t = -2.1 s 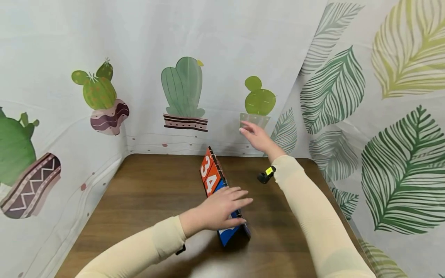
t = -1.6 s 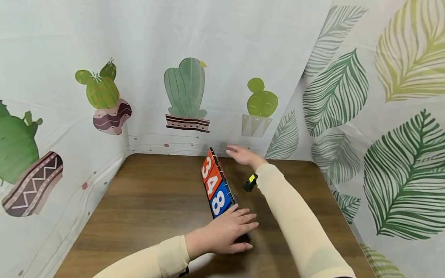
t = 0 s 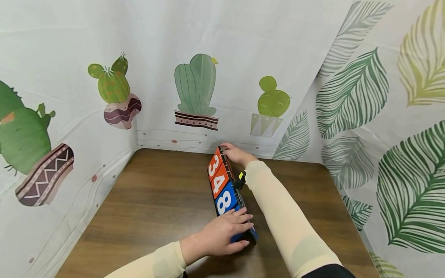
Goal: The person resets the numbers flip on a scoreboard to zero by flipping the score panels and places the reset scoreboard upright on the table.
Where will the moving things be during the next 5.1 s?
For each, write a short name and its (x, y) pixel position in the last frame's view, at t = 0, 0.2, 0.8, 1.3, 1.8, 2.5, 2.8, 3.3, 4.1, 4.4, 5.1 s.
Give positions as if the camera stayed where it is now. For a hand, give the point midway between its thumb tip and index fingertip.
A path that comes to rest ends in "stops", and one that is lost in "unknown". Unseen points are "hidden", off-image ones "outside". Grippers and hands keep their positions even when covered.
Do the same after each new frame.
right hand: (217, 149) (215, 149) (219, 150) (231, 157) (242, 153) (242, 151) (241, 153) (244, 146) (228, 130) (215, 132) (197, 148)

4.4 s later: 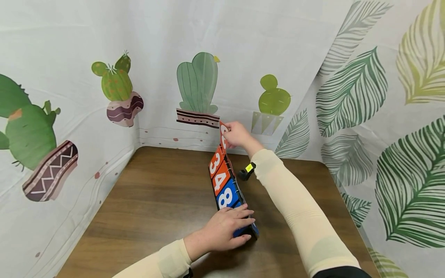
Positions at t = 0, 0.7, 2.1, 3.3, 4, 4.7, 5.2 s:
right hand: (217, 130) (199, 146) (215, 161) (221, 152) (220, 153) (228, 156) (238, 163)

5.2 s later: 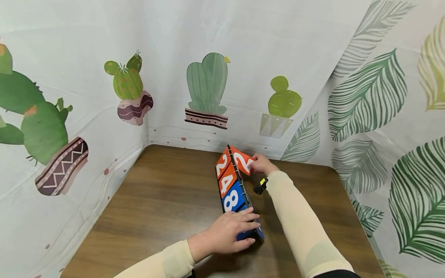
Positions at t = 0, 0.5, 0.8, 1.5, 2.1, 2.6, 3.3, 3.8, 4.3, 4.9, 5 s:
right hand: (245, 165) (249, 159) (251, 153) (250, 142) (228, 131) (215, 142) (220, 152) (222, 151) (222, 152) (223, 158) (223, 157)

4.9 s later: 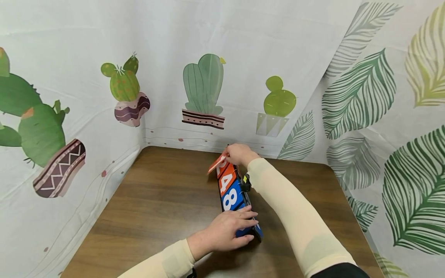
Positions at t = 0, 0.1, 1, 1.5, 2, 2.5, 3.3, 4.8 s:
right hand: (220, 157) (220, 157) (220, 156) (228, 151) (233, 160) (233, 163) (232, 166) (244, 156)

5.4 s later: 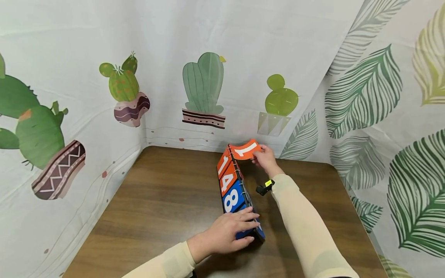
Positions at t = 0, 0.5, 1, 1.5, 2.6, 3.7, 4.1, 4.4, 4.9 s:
right hand: (249, 150) (249, 141) (231, 131) (209, 138) (221, 158) (221, 158) (220, 156) (225, 154) (235, 166)

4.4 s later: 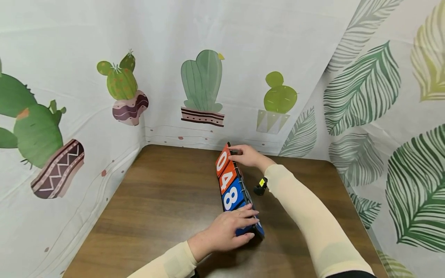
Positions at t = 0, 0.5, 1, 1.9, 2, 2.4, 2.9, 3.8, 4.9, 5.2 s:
right hand: (224, 152) (234, 164) (235, 171) (238, 174) (238, 174) (241, 176) (242, 177) (241, 174) (254, 162) (255, 154)

